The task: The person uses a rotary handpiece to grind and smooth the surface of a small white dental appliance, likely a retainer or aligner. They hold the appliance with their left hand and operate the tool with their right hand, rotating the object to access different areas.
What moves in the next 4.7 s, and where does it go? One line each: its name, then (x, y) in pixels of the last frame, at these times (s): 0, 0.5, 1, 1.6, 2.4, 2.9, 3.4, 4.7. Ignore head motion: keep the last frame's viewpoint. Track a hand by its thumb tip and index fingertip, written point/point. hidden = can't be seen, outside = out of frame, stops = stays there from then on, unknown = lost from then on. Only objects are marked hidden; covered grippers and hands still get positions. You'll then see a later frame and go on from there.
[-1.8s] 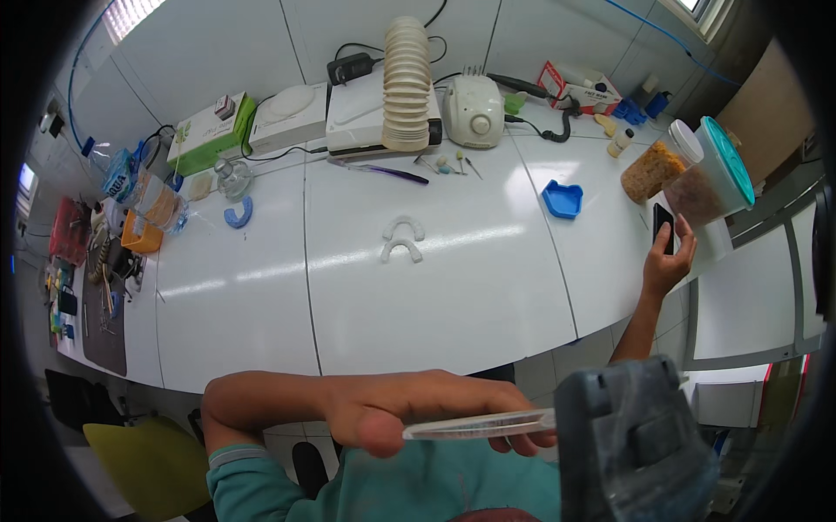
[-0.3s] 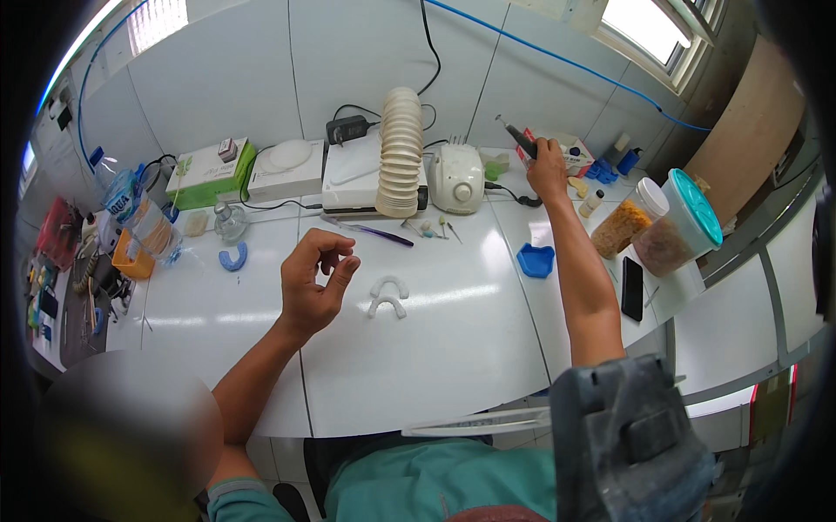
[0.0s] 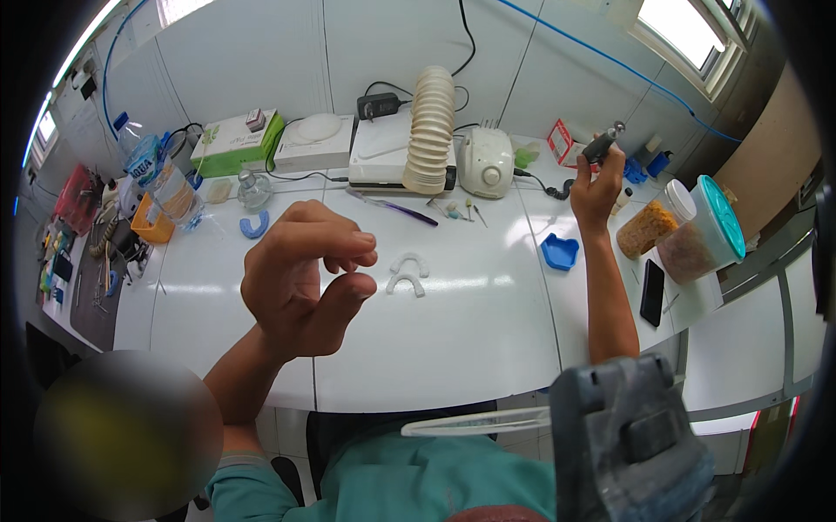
dark gray rotary handpiece: (600, 146) (449, 265) (444, 288) (456, 282) (438, 336) (465, 307) (486, 276) (497, 241)
cutting disc bit: (619, 127) (404, 272) (405, 294) (398, 276) (376, 356) (398, 317) (417, 277) hidden
left hand: (377, 275)/(363, 239) (436, 282)/(440, 243) (434, 306)/(446, 272) (420, 290)/(424, 268) (464, 356)/(438, 328) (450, 346)/(438, 300) (409, 278)/(414, 266) (375, 239)/(373, 227)
right hand: (583, 156)/(595, 142) (476, 268)/(464, 245) (471, 296)/(454, 275) (460, 303)/(455, 276) (452, 349)/(451, 325) (468, 329)/(472, 313) (486, 295)/(498, 282) (507, 238)/(505, 233)

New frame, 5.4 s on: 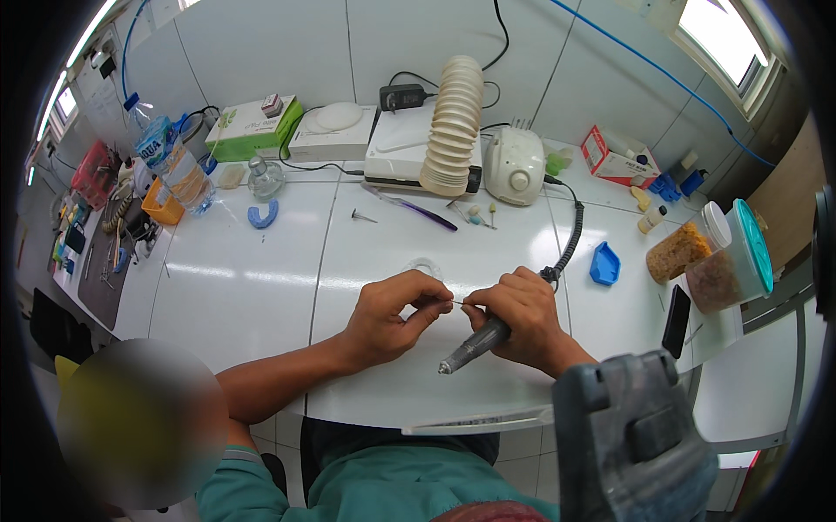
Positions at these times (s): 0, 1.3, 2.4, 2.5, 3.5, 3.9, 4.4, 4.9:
dark gray rotary handpiece: (478, 343) (481, 303) (514, 274) (512, 274) (510, 279) stops
translucent white dental aligner: (415, 289) (415, 289) (415, 289) (415, 289) (388, 227) (385, 237) (390, 241) (397, 248)
tapered metal grinding bur: (458, 303) (434, 297) (471, 258) (470, 260) (467, 268) (467, 266) (463, 275) (464, 273)
left hand: (443, 307)/(444, 289) (426, 297)/(425, 288) (396, 318)/(412, 263) (396, 318)/(413, 267) (389, 237)/(399, 221) (385, 233)/(394, 223) (391, 235)/(400, 229) (395, 245)/(403, 232)
right hand: (471, 313)/(478, 302) (479, 321)/(489, 295) (502, 285)/(519, 265) (501, 287)/(518, 267) (501, 294)/(512, 267) (503, 294)/(510, 266) (501, 299)/(506, 273) (501, 297)/(505, 271)

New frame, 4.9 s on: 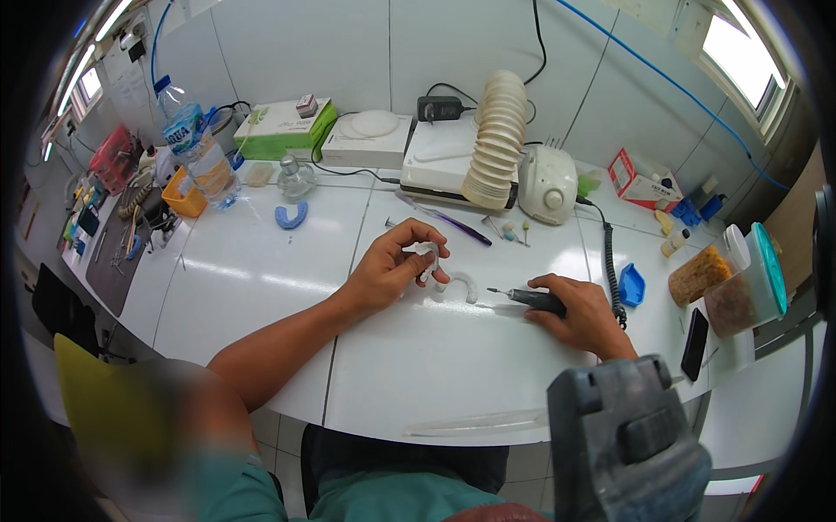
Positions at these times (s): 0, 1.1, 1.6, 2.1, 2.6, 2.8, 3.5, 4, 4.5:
dark gray rotary handpiece: (538, 300) (555, 268) (557, 273) (540, 276) (526, 269) (530, 273) (600, 209) (581, 178) (587, 178)
translucent white dental aligner: (431, 260) (398, 192) (412, 193) (401, 227) (409, 266) (404, 261) (412, 262) (420, 263) (426, 263)
tapered metal grinding bur: (496, 290) hidden hidden (509, 251) (493, 249) (496, 252) hidden hidden (577, 150)
left hand: (430, 257)/(439, 244) (411, 205)/(409, 178) (410, 205)/(424, 183) (403, 225)/(419, 212) (412, 265)/(425, 252) (403, 264)/(415, 248) (413, 264)/(424, 251) (424, 262)/(436, 251) (432, 264)/(444, 252)
right hand: (532, 316)/(537, 290) (543, 271)/(560, 269) (546, 279)/(561, 275) (533, 283)/(552, 279) (522, 279)/(542, 277) (522, 284)/(543, 281) (579, 217)/(588, 216) (552, 171)/(574, 202) (564, 175)/(586, 192)

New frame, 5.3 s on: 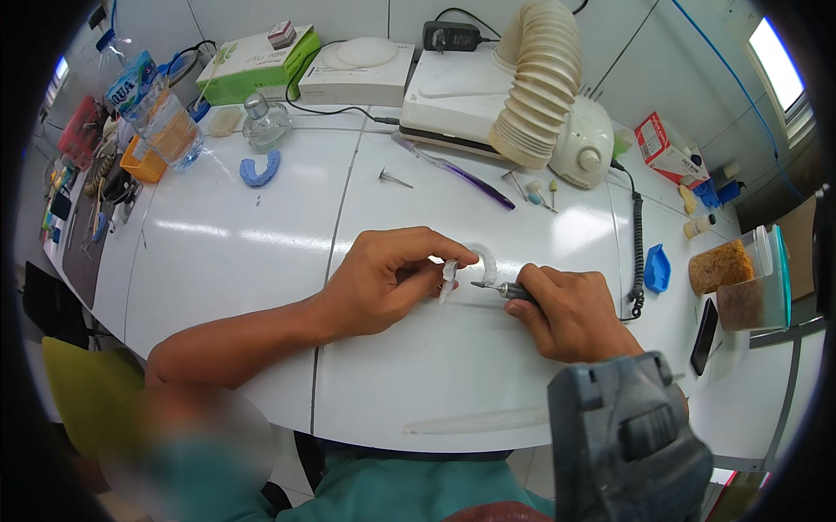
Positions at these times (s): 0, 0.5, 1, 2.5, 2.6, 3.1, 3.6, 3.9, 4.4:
dark gray rotary handpiece: (521, 292) (512, 315) (511, 313) (524, 305) (524, 305) (523, 303) (529, 298) stops
translucent white dental aligner: (449, 278) (452, 279) (455, 280) (463, 290) (462, 290) (461, 292) (469, 291) (471, 287) (471, 285)
tapered metal grinding bur: (481, 284) (471, 309) (473, 308) (491, 294) (491, 294) (489, 291) (498, 283) (498, 281) (503, 286)
left hand: (429, 274)/(466, 260) (437, 276)/(468, 261) (430, 278)/(467, 260) (451, 288)/(463, 272) (454, 287)/(460, 273) (449, 291)/(451, 280) (454, 297)/(457, 281) stops
right hand: (509, 308)/(534, 296) (496, 327)/(527, 316) (495, 325)/(526, 316) (509, 313)/(532, 307) (509, 313)/(533, 307) (507, 313)/(533, 308) (515, 305)/(538, 306) stops

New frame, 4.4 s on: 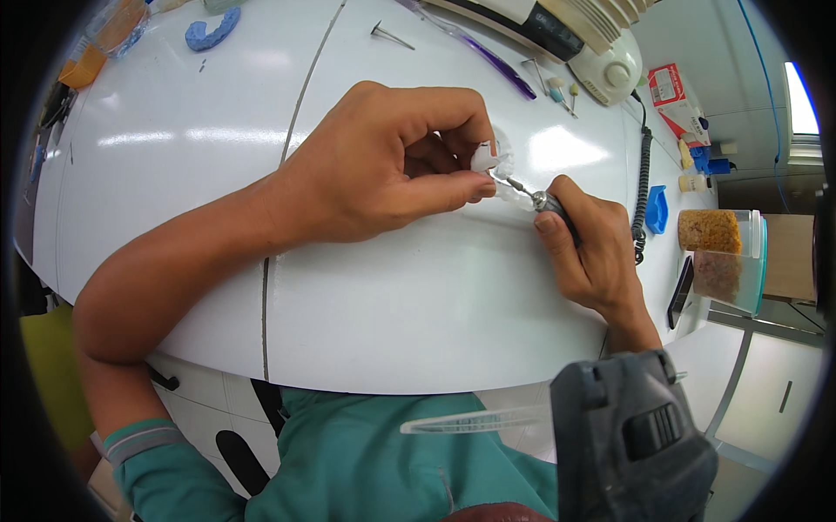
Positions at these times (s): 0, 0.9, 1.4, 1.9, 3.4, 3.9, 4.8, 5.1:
dark gray rotary handpiece: (553, 206) (640, 224) (633, 255) (609, 217) (591, 229) (600, 224) (586, 223) (584, 232)
translucent white dental aligner: (494, 175) (530, 193) (548, 228) (542, 214) (538, 238) (542, 240) (540, 228) (541, 235)
tapered metal grinding bur: (517, 187) hidden hidden (591, 191) (576, 220) (584, 212) (561, 216) (560, 231)
left hand: (475, 186)/(472, 166) (505, 177)/(513, 150) (527, 244)/(534, 216) (520, 240)/(527, 214) (534, 279)/(537, 221) (529, 248)/(528, 223) (522, 228)/(523, 211) (527, 237)/(530, 219)
right hand: (535, 212)/(555, 217) (560, 218)/(593, 167) (565, 235)/(578, 217) (580, 225)/(586, 182) (525, 258)/(579, 225) (540, 257)/(585, 219) (520, 273)/(582, 223) (520, 288)/(582, 230)

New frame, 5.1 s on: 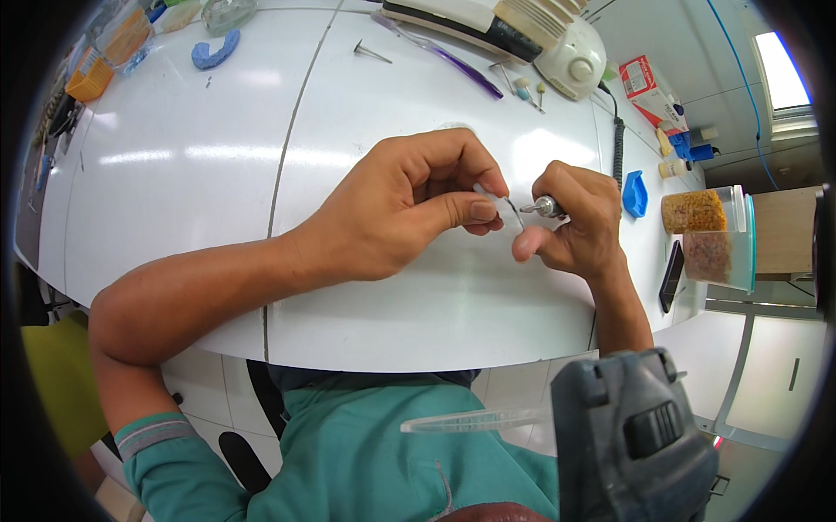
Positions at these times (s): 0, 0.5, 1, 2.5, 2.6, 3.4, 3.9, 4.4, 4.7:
translucent white dental aligner: (504, 207) (504, 203) (498, 179) (492, 184) (493, 185) (500, 194) stops
left hand: (491, 209)/(494, 195) (497, 211)/(511, 176) (486, 215)/(502, 148) (489, 221)/(497, 159) (491, 222)/(499, 160) (499, 234)/(503, 170) stops
right hand: (495, 262)/(551, 208) (467, 250)/(532, 200) (486, 225)/(539, 198) (488, 222)/(537, 202) (486, 226)/(536, 203) (479, 242)/(537, 206) stops

